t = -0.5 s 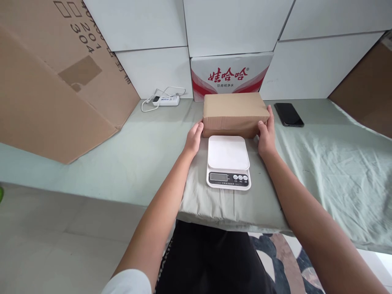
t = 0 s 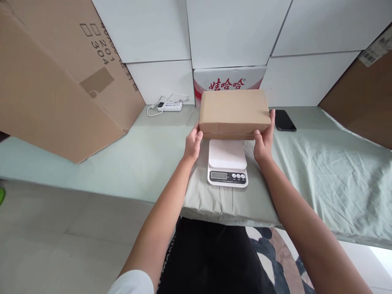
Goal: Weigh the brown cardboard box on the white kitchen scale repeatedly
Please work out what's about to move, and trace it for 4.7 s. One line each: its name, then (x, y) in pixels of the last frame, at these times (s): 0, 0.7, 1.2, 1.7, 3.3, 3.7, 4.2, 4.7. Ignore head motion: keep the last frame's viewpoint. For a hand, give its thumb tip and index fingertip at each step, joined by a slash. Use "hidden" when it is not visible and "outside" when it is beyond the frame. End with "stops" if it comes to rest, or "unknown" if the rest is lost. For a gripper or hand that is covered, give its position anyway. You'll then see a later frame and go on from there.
small brown cardboard box: (235, 114) (239, 136) (238, 137) (238, 137) (232, 120) stops
left hand: (202, 130)/(205, 120) (199, 155)/(203, 140) (196, 155)/(202, 139) (195, 153)/(201, 139) (202, 124)/(205, 128) (202, 125)/(205, 128) (196, 123)/(199, 123) (201, 125)/(203, 124)
right hand: (253, 135)/(269, 110) (269, 152)/(275, 131) (274, 153)/(275, 129) (277, 152)/(276, 129) (251, 127)/(257, 113) (251, 125)/(254, 112) (257, 125)/(261, 112) (254, 126)/(258, 112)

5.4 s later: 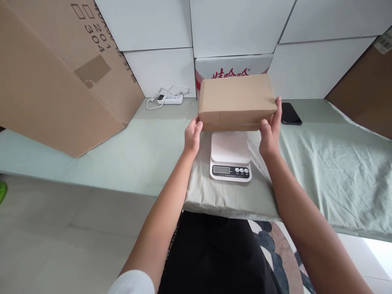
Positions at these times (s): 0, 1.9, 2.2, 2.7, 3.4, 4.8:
small brown cardboard box: (236, 103) (242, 93) (236, 109) (234, 112) (235, 112) (246, 127)
left hand: (201, 119)/(205, 115) (203, 112)/(207, 107) (205, 116)/(208, 115) (199, 114)/(200, 112) (203, 117)/(210, 117) (198, 147)/(205, 131)
right hand: (263, 122)/(274, 96) (272, 115)/(280, 90) (258, 122)/(266, 102) (259, 120)/(268, 103) (256, 120)/(262, 106) unknown

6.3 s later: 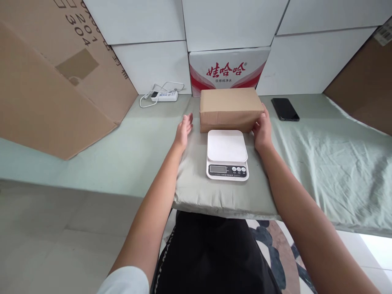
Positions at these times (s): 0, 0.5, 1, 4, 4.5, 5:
small brown cardboard box: (230, 109) (231, 104) (236, 122) (241, 130) (242, 124) (233, 105)
left hand: (183, 112)/(193, 112) (192, 112)/(202, 110) (181, 147)/(195, 134) (197, 151)/(199, 148) (196, 143)/(199, 123) (201, 114)/(203, 112)
right hand: (262, 112)/(258, 105) (262, 112)/(261, 95) (269, 144)/(277, 120) unknown

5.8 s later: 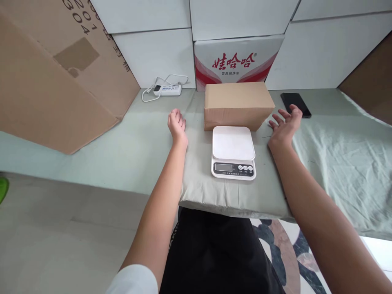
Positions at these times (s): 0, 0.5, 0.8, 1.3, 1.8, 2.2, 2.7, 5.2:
small brown cardboard box: (237, 105) (237, 105) (237, 105) (237, 105) (237, 105) (237, 105) (237, 105) (241, 94)
left hand: (171, 110)/(178, 107) (177, 106)/(184, 108) (182, 106)/(188, 110) (185, 106)/(191, 111) (189, 106)/(194, 112) (192, 106)/(196, 111) (193, 106)/(198, 112) unknown
right hand: (301, 109)/(290, 106) (293, 108)/(283, 108) (291, 108)/(279, 110) (288, 103)/(272, 113) (278, 105)/(271, 113) (257, 127)/(271, 139) (241, 166)/(259, 165) (259, 110)/(286, 84)

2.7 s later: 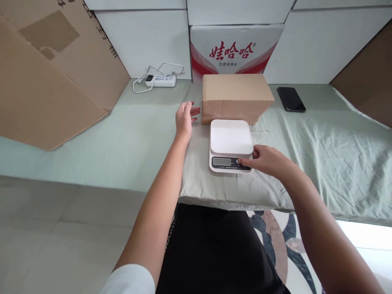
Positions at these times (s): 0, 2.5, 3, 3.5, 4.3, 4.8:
small brown cardboard box: (235, 98) (239, 86) (259, 100) (250, 116) (247, 118) (247, 118)
right hand: (239, 160)/(256, 159) (258, 102)/(285, 77) (286, 143)/(331, 99) (286, 148)/(301, 111) (357, 129)/(316, 118) unknown

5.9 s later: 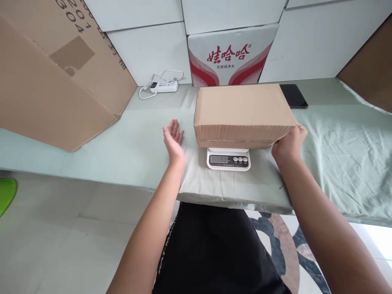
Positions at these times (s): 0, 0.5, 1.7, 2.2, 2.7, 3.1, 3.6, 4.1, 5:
small brown cardboard box: (243, 116) (243, 116) (237, 77) (232, 95) (231, 95) (231, 95) (239, 102) (240, 113) (241, 113)
left hand: (158, 125)/(174, 116) (168, 125)/(188, 117) (190, 93)/(202, 94) (191, 98)/(204, 96) (170, 98)/(176, 93) (194, 97)/(204, 96) (188, 119)/(200, 107) (185, 135)/(199, 121) (187, 136)/(199, 121)
right hand: (277, 126)/(289, 135) (291, 115)/(290, 131) (251, 105)/(272, 74) (249, 104)/(263, 80) unknown

